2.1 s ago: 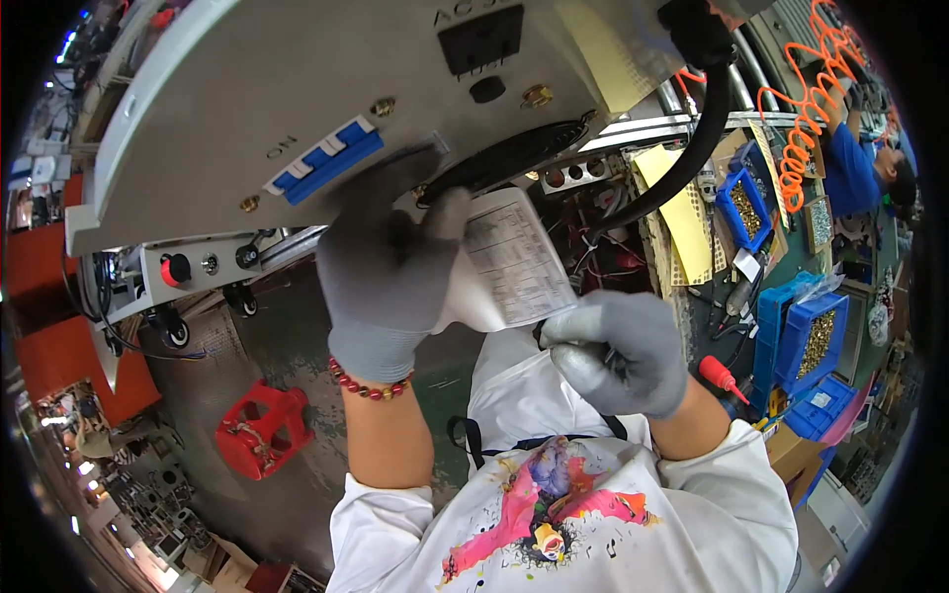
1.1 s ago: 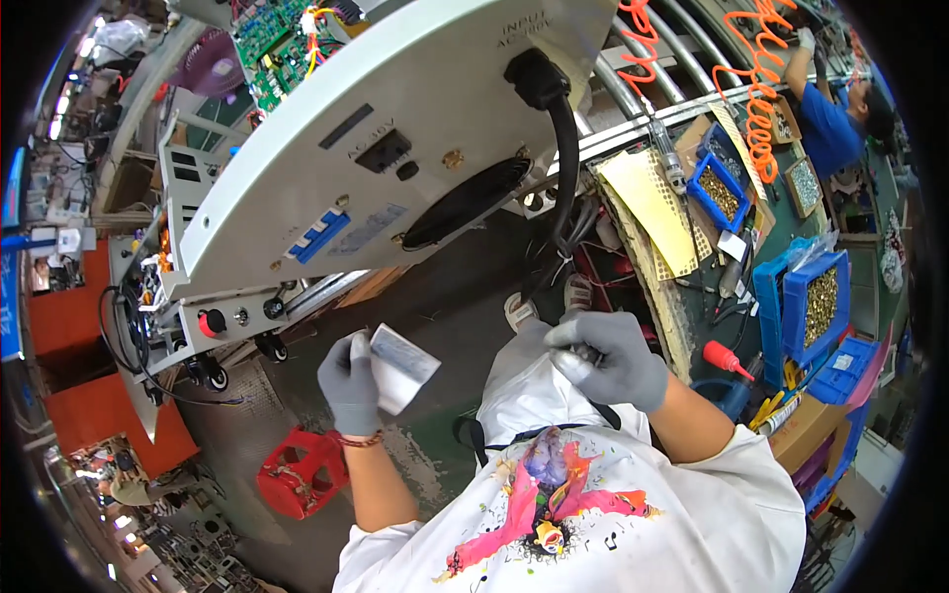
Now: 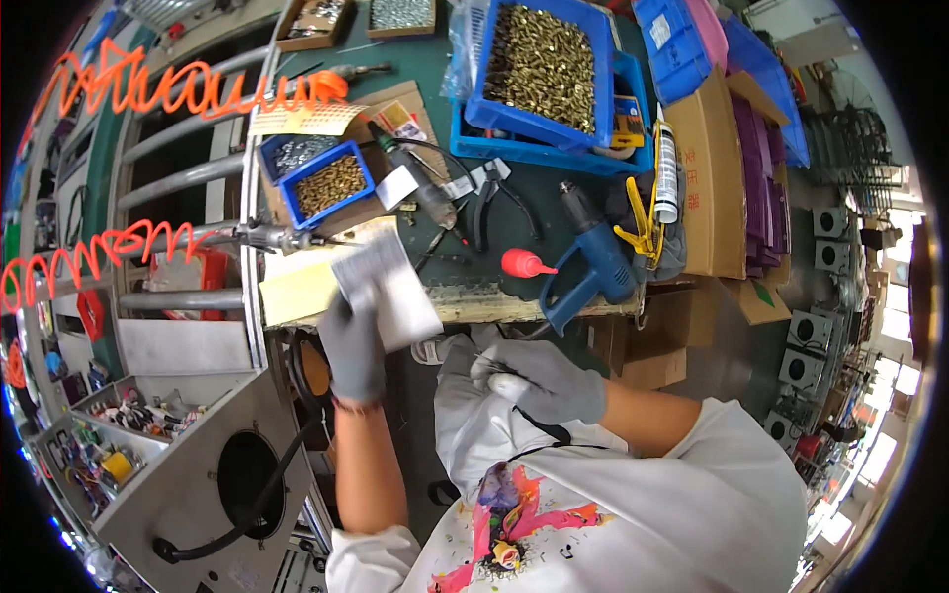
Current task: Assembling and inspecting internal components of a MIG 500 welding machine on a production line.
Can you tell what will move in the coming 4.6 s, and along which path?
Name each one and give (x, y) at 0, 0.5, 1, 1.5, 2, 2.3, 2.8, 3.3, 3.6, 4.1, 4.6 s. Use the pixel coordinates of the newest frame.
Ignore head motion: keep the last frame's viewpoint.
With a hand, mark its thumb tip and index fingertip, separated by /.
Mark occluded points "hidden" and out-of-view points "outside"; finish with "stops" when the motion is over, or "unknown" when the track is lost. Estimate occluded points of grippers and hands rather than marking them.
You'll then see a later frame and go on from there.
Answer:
wide printed label sheet: (385, 289) (398, 104) stops
metal tweezers: (512, 374) (573, 339) (580, 347) (590, 342) (594, 333) (607, 273) (506, 274) (408, 458) (392, 551) (366, 568) (366, 554)
narrow white label strip: (474, 179) (474, 179) (474, 179) (473, 179) (472, 163) (465, 161) (455, 280) (370, 495) (365, 550) (354, 574) (346, 571)
left hand: (368, 291)/(369, 275) (453, 199)/(450, 188) (441, 194)/(438, 187) (434, 194)/(450, 190) (440, 166)/(452, 142) (428, 162)/(420, 128) (414, 297)/(347, 201) (400, 513)/(350, 497) (385, 558)/(354, 561) (373, 584)/outside (375, 580)/(333, 588)
right hand: (497, 382)/(483, 373) (561, 348)/(550, 333) (567, 354)/(561, 343) (576, 347)/(568, 334) (586, 340)/(579, 325) (595, 280)/(590, 261) (482, 309)/(466, 299) (404, 493)/(382, 485) (408, 531)/(367, 544) (385, 551)/(347, 558) (386, 575)/(368, 566)

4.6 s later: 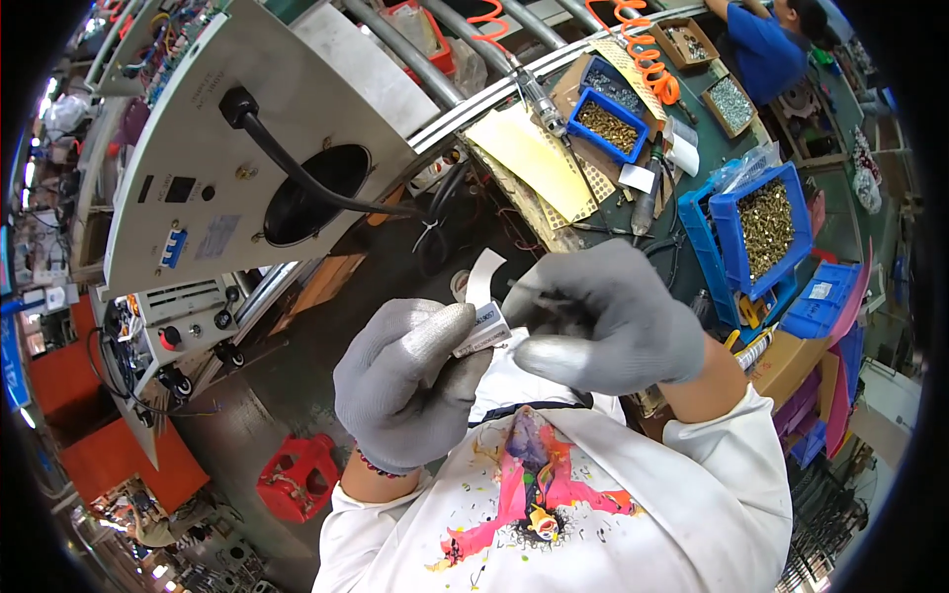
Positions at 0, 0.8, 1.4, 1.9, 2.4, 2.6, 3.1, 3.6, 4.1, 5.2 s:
metal tweezers: (552, 311) (494, 386) (317, 348) (293, 301) (297, 290) (295, 290) (287, 291) (299, 345) (290, 332) (211, 217)
narrow white label strip: (482, 311) (453, 355) (320, 346) (299, 304) (295, 291) (295, 294) (301, 290) (295, 301) (288, 287) (304, 282)
left hand: (486, 347)/(460, 311) (439, 380)/(421, 364) (309, 369)/(298, 347) (290, 322)/(285, 305) (287, 311)/(284, 292) (284, 311)/(283, 288) (300, 306)/(293, 289) (298, 320)/(291, 296) (285, 295)/(283, 273) (295, 293)/(290, 276)
right hand: (528, 347)/(522, 325) (509, 377)/(492, 352) (347, 335)/(331, 326) (321, 298)/(299, 279) (329, 278)/(307, 261) (324, 278)/(305, 268) (311, 294)/(294, 278) (308, 315)/(277, 304) (310, 307)/(274, 286) (216, 209)/(199, 191)

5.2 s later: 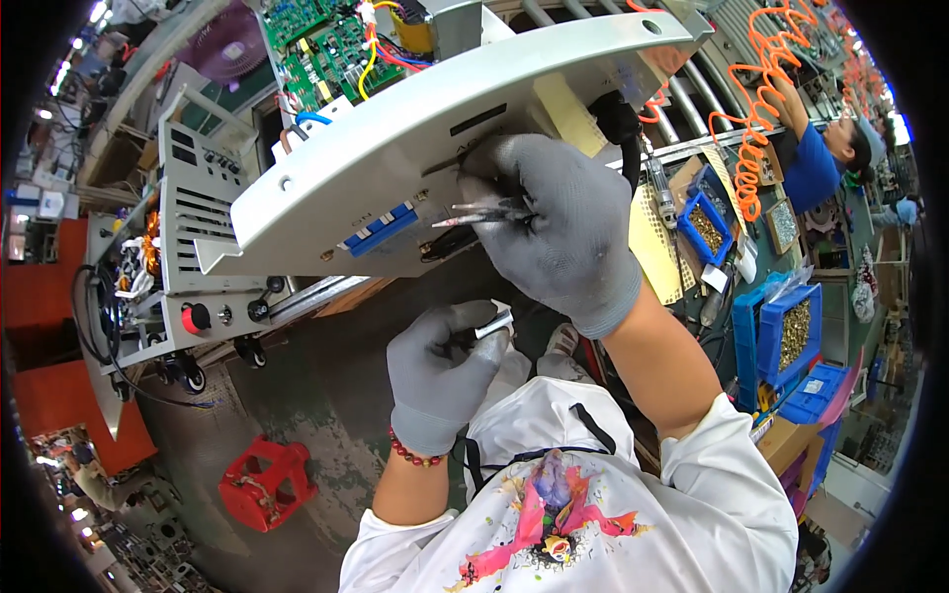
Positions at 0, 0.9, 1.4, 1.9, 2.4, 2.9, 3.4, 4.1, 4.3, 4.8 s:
metal tweezers: (482, 215) (538, 150) (615, 318) hidden hidden hidden hidden hidden hidden hidden
narrow white label strip: (494, 322) (471, 344) (475, 346) (742, 355) (722, 328) stops
open gray welding machine: (430, 133) (430, 133) (430, 133) (430, 133) (430, 133) (430, 133) (424, 103) (406, 94) (409, 80) (386, 74)
left hand: (498, 335)/(491, 313) (476, 360)/(464, 338) (470, 361)/(445, 311) (671, 303)/(668, 242) (644, 339)/(640, 310) (568, 346)/(550, 311) (362, 289)/(348, 268) (369, 302)/(361, 267) (373, 294)/(359, 251) (250, 285)/(253, 246)
right hand: (482, 206)/(491, 172) (471, 158)/(563, 116) (556, 330)/(594, 279) (750, 371)/(749, 370) (741, 354)/(741, 347) (734, 328)/(736, 299) (549, 282)/(559, 251) (662, 115)/(626, 113) (650, 101)/(628, 138) (569, 149)/(544, 159)

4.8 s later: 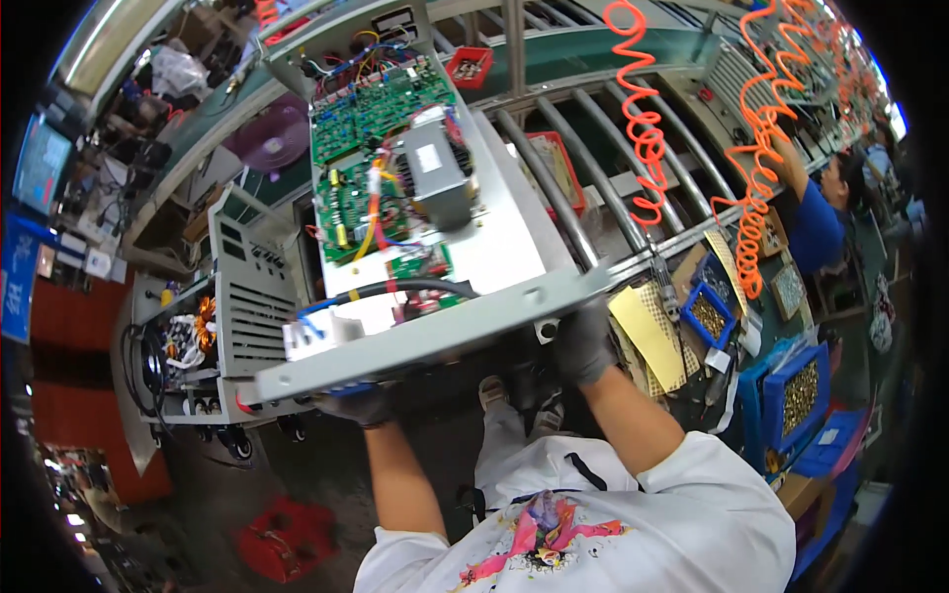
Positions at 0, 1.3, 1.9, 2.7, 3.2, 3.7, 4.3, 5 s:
open gray welding machine: (415, 215) (359, 258) (326, 293) stops
coiled black power cable: (596, 368) (596, 368) (487, 408) (372, 438) (392, 445) (328, 468) (297, 444) (276, 464)
left hand: (305, 384)/(306, 351) (325, 367)/(258, 352) (342, 431)/(333, 418) (347, 456)/(359, 459) (448, 470)/(426, 438) (432, 465)/(413, 465) (347, 463)/(347, 477) (295, 530)/(299, 522)
right hand: (566, 286)/(547, 292) (429, 213)/(439, 207) (505, 406)/(500, 405) (420, 473)/(405, 440) (427, 451)/(430, 451) (439, 405)/(429, 386) (494, 451)/(500, 446) (312, 470)/(275, 451)

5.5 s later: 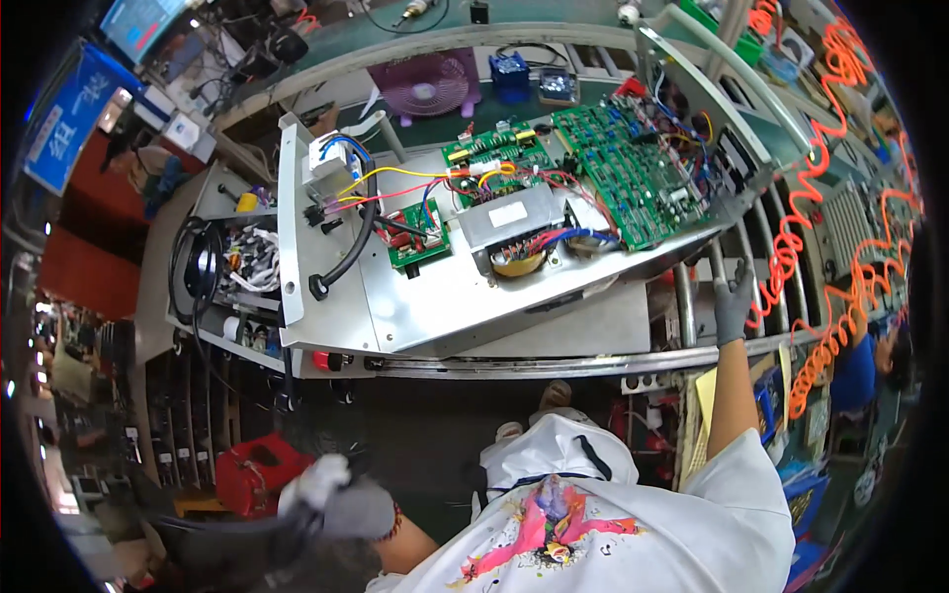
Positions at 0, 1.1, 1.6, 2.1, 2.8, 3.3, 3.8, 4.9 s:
open gray welding machine: (512, 230) (523, 240) (521, 264) (530, 269) (555, 236) (529, 245) (558, 224) (531, 224)
coiled black power cable: (237, 534) (338, 415) (295, 410) (246, 373) (227, 258) (242, 279) (243, 279) (264, 268)
left hand: (315, 473)/(319, 472) (370, 359)/(368, 343) (362, 367)/(362, 352) (334, 356)/(325, 344) (318, 284)/(296, 281) (321, 273)/(313, 270) (327, 268)/(322, 270) (339, 258)/(332, 256)
right hand: (721, 282)/(743, 255) (723, 283)/(709, 269) (729, 346)/(705, 324) (719, 356)/(725, 348) (735, 335)/(740, 320) (780, 259)/(812, 231) (768, 125)/(784, 108) (745, 90)/(740, 77)

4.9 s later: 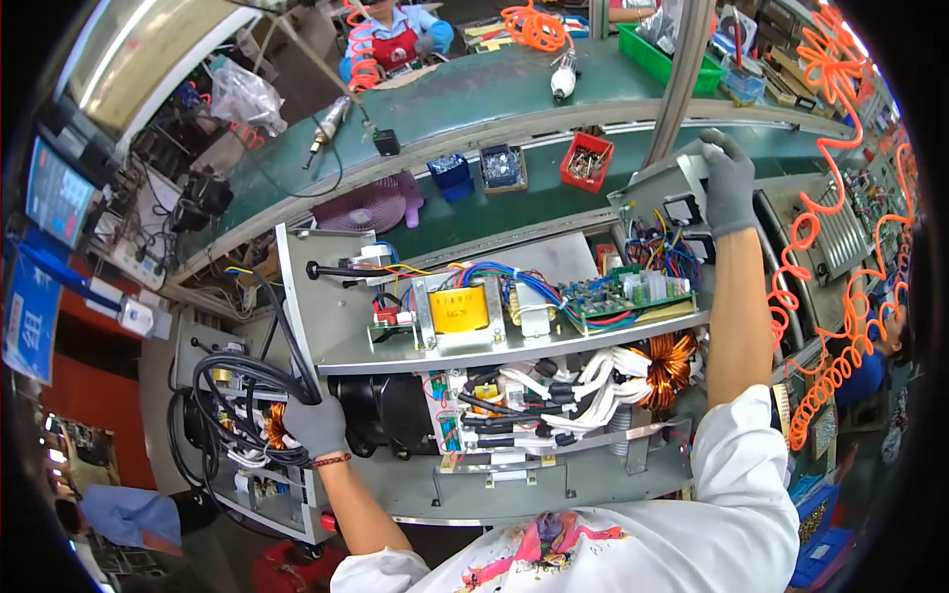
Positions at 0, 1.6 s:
open gray welding machine: (497, 356) (538, 371)
coiled black power cable: (249, 408) (271, 370)
left hand: (319, 394)/(313, 391) (313, 374)/(301, 364)
right hand: (708, 146)/(702, 131) (640, 167)/(640, 153)

